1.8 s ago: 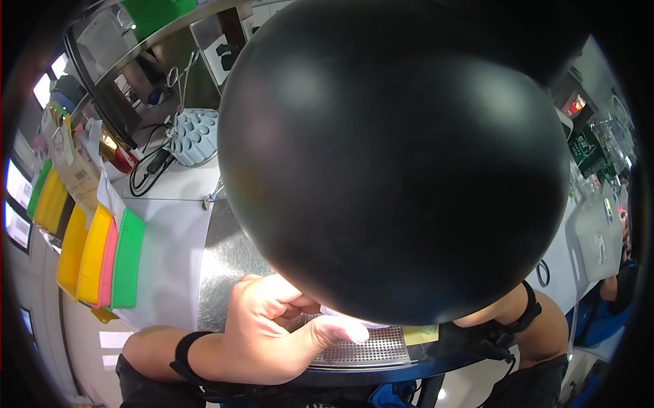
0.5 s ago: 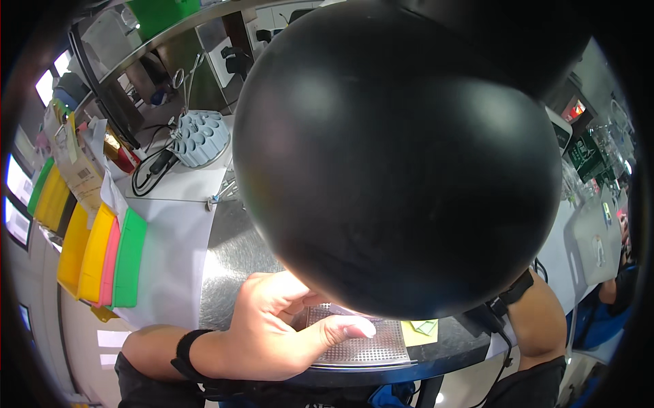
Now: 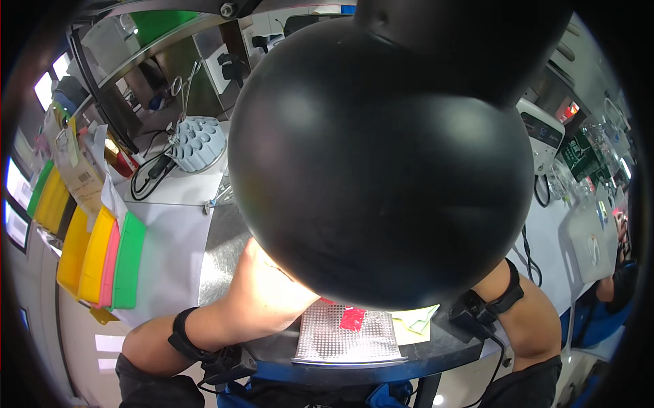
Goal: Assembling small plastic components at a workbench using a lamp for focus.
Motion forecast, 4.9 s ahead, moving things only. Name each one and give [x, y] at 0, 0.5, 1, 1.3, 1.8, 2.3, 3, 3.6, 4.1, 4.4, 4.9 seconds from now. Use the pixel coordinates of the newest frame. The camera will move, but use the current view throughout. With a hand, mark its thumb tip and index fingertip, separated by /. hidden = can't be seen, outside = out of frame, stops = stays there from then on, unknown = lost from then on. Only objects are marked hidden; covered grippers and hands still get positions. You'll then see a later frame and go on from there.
small lavender dental model: [348, 311] [349, 310] [350, 308] [313, 276] [352, 319] [359, 339] [359, 348] hidden hidden hidden hidden
left hand: [339, 274]/[338, 263] [337, 264]/[341, 239] [352, 327]/[358, 287] [356, 322]/[364, 269] [345, 307]/[370, 287] [346, 337]/[357, 327] [340, 342]/[355, 333] [338, 339]/[353, 335] [332, 339]/[347, 328] [330, 338]/[348, 328] [322, 335]/[342, 328]
right hand: [400, 252]/[398, 221] [382, 255]/[372, 217] [436, 202]/[430, 171] [432, 219]/[425, 182] [420, 284]/[410, 278] [401, 301]/[422, 260] [402, 309]/[424, 259] [399, 307]/[419, 256] [397, 294]/[419, 243] [400, 307]/[425, 256] [399, 308]/[429, 251]

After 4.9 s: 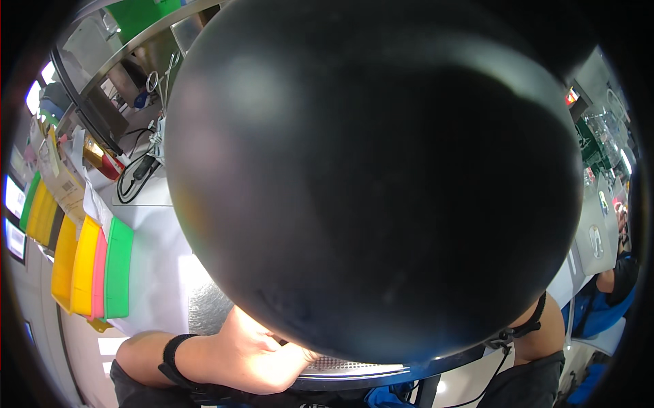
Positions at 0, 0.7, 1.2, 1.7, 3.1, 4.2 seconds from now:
left hand: [317, 340]/[337, 334] [299, 336]/[320, 330] [291, 330]/[309, 326] [304, 341]/[327, 336] [305, 335]/[331, 332] [290, 338]/[312, 338]
right hand: [396, 312]/[427, 250] [402, 311]/[444, 258] [398, 315]/[423, 251] [398, 313]/[426, 256] [401, 303]/[427, 257] [398, 305]/[435, 257]

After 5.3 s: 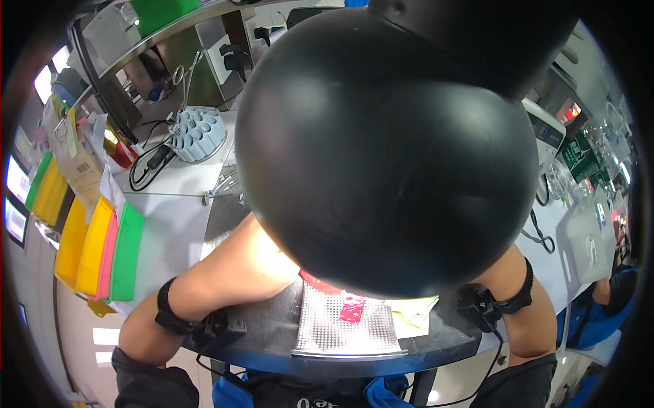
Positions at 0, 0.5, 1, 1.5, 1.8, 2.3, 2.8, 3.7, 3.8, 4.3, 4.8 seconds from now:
rotary handpiece with polishing wheel: hidden hidden hidden hidden [398, 315] [386, 337] [378, 342] hidden hidden hidden hidden
left hand: [309, 259]/[330, 237] [338, 259]/[343, 216] unknown
right hand: [413, 244]/[417, 228] [408, 248]/[401, 225] [383, 265]/[380, 216] [411, 269]/[409, 217] [391, 306]/[387, 258] [385, 326]/[406, 274] [387, 317]/[404, 263] [441, 192]/[446, 166] [438, 192]/[443, 166] [425, 216]/[429, 183] [405, 255]/[396, 229]

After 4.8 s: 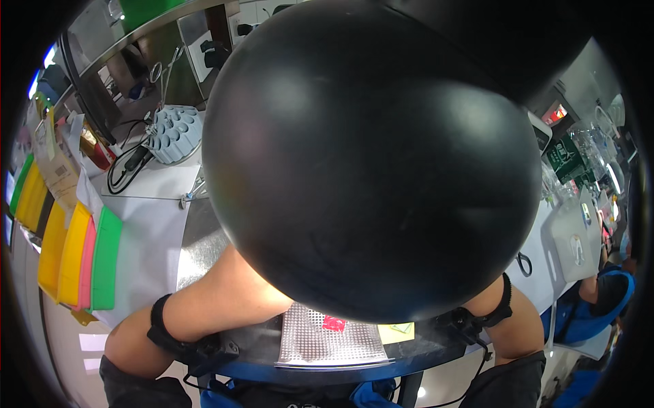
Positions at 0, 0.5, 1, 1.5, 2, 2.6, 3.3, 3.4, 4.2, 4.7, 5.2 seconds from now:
left hand: [306, 278]/[316, 251] [299, 299]/[324, 277] [302, 296]/[326, 278] [339, 334]/[339, 295] [337, 325]/[322, 291] [337, 324]/[331, 294] [326, 322]/[312, 279] [321, 323]/[311, 284] [315, 322]/[308, 279] [314, 314]/[300, 261] [323, 328]/[327, 316]
right hand: [387, 263]/[377, 237] [393, 280]/[367, 269] [374, 282]/[362, 269] [381, 289]/[370, 267] [415, 183]/[408, 152] [439, 166]/[435, 135] [419, 198]/[416, 157] unknown

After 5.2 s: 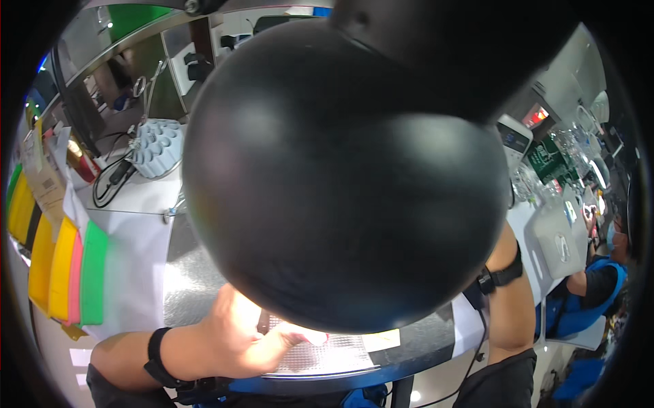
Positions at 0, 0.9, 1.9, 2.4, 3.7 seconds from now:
small lavender dental model: hidden [315, 312] [322, 323] [324, 325] hidden
left hand: [313, 332]/[316, 320] [308, 325]/[312, 293] [316, 335]/[319, 311] [314, 333]/[314, 309] [303, 286]/[325, 264]
right hand: [437, 189]/[420, 174] [408, 191]/[412, 158] [366, 307]/[377, 258] [368, 298]/[367, 254] [355, 287]/[343, 262]

